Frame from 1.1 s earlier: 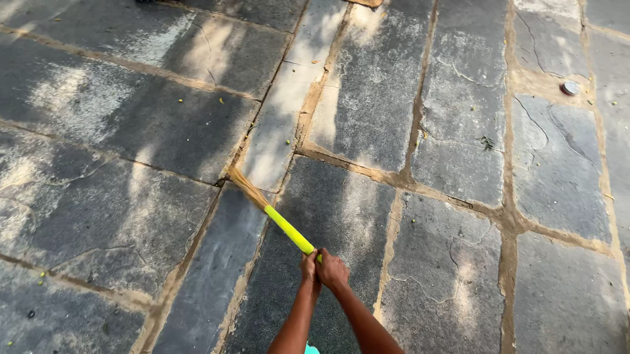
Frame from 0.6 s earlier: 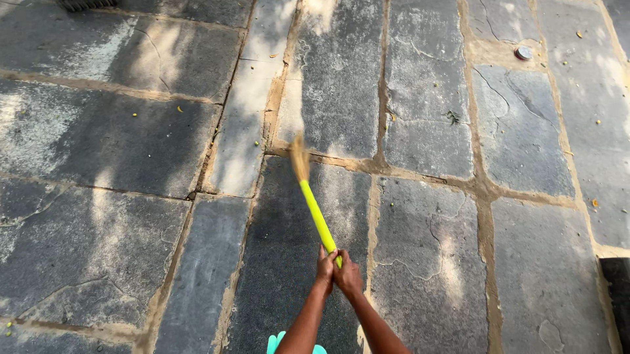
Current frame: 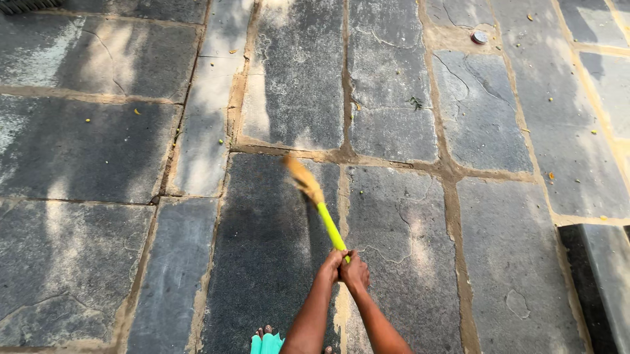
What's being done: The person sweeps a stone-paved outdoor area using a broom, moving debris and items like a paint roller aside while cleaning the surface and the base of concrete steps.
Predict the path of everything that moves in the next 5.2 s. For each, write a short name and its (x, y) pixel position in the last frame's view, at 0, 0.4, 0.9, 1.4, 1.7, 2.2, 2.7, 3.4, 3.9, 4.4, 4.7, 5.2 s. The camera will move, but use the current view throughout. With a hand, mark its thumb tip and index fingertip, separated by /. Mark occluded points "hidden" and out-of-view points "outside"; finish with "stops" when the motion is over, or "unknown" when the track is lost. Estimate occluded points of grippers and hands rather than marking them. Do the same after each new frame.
straw broom with neon yellow-green handle: (323, 209) (315, 222) (385, 223) (375, 270) (427, 230) (436, 258) (359, 331) (382, 239) (332, 338) (305, 301) (289, 221) (327, 178)
left hand: (348, 244)/(343, 239) (361, 260)/(353, 253) (408, 270)/(401, 262) (434, 292)/(449, 297) (449, 269)/(453, 272) (412, 324)/(411, 314) (327, 328)/(330, 323) (353, 288)/(361, 286) outside (277, 329)/(275, 325) (261, 242)/(263, 247) (279, 216)/(284, 219)
right hand: (342, 255)/(349, 253) (362, 275)/(365, 267) (406, 283)/(410, 278) (434, 306)/(435, 299) (449, 288)/(452, 278) (404, 321)/(399, 322) (326, 310)/(320, 310) (346, 286)/(344, 287) (308, 352)/(304, 343) (278, 313)/(279, 311) (259, 233)/(265, 235) (276, 214)/(276, 219)

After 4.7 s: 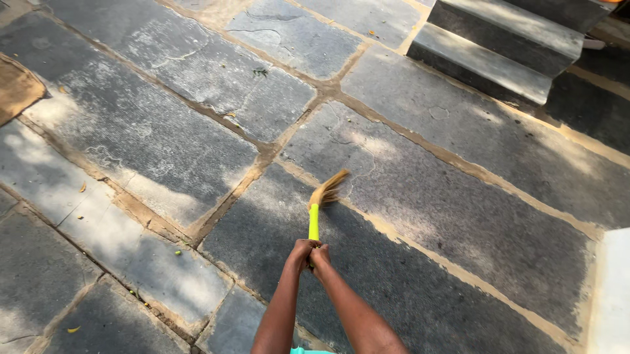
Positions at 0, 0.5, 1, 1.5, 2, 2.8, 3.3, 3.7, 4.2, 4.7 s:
straw broom with neon yellow-green handle: (314, 209) (301, 159) (297, 188) (332, 156) (335, 179) (386, 150) (316, 130) (369, 118) (371, 141) (322, 87)
left hand: (318, 241)/(321, 244) (307, 214)/(311, 212) (309, 216)/(311, 221) (336, 213)/(340, 210) (337, 209)/(341, 206) (373, 191)/(377, 187) (336, 171)/(337, 166) (361, 172)/(366, 167) (361, 170)/(364, 166) (331, 132)/(332, 128)
right hand: (309, 239)/(313, 237) (303, 216)/(305, 220) (298, 226)/(307, 223) (332, 214)/(331, 218) (331, 211)/(334, 217) (373, 191)/(367, 195) (333, 173)/(334, 175) (363, 173)/(361, 176) (365, 166)/(356, 174) (327, 138)/(332, 139)

